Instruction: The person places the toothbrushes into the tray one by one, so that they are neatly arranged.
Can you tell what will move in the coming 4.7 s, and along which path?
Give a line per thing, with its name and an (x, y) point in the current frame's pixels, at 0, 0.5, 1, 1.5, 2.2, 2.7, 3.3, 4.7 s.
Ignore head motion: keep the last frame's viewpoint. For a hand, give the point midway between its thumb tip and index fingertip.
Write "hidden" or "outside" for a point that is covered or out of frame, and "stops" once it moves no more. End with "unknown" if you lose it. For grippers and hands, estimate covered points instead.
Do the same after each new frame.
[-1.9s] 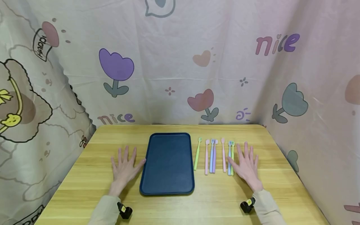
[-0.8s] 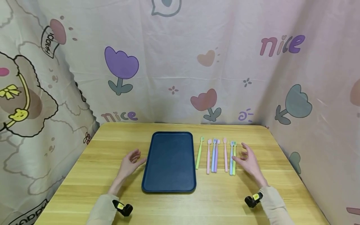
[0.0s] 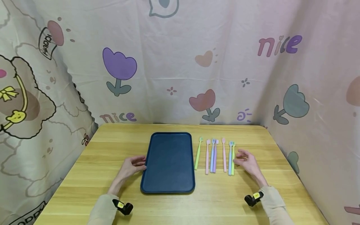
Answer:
green toothbrush: (233, 159) (233, 159) (233, 158) (233, 159) (234, 159) (234, 156) (228, 152) (191, 145)
right hand: (234, 157) (232, 158) (231, 158) (230, 159) (231, 160) (232, 157) (225, 153) (187, 147)

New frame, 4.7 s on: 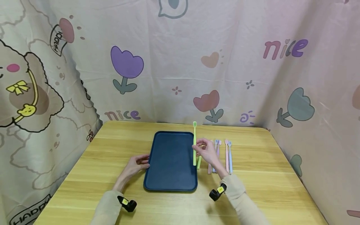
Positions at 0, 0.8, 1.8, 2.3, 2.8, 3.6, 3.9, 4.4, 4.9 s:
green toothbrush: (195, 144) (176, 150) (164, 154) (163, 156) (162, 157) (160, 157) stops
right hand: (190, 146) (171, 152) (159, 156) (157, 159) (157, 159) (155, 159) stops

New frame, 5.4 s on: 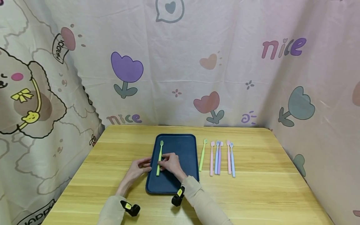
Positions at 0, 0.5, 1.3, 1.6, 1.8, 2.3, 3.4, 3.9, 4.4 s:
right hand: (155, 160) (155, 160) (157, 159) (159, 160) (162, 160) (173, 160) (222, 157) (227, 158) (231, 160)

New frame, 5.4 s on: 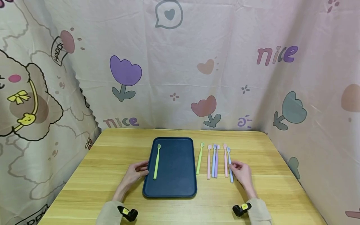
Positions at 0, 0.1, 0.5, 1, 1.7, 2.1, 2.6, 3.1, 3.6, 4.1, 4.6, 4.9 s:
light blue toothbrush: (230, 165) (230, 165) (230, 166) (231, 167) (232, 165) (231, 163) (227, 159) (213, 159) (200, 160) (191, 161) (182, 160) (178, 161)
right hand: (228, 165) (228, 166) (227, 167) (227, 169) (229, 168) (228, 164) (223, 162) (208, 163) (196, 164) (185, 164) (177, 163) (172, 164)

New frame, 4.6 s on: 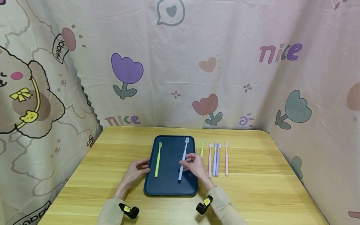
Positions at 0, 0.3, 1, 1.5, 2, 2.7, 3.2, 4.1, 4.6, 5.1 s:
light blue toothbrush: (183, 159) (179, 159) (171, 158) (169, 159) (168, 160) (167, 160) (166, 160) (164, 159) stops
right hand: (178, 162) (173, 162) (166, 160) (163, 161) (163, 162) (162, 162) (160, 162) stops

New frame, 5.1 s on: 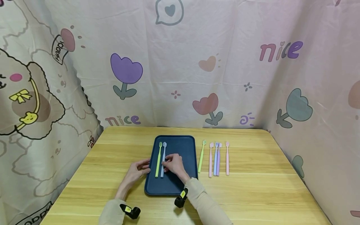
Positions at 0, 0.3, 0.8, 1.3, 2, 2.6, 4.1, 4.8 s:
right hand: (159, 162) (159, 162) (159, 162) (159, 162) (163, 160) (174, 159) (222, 159) (226, 162)

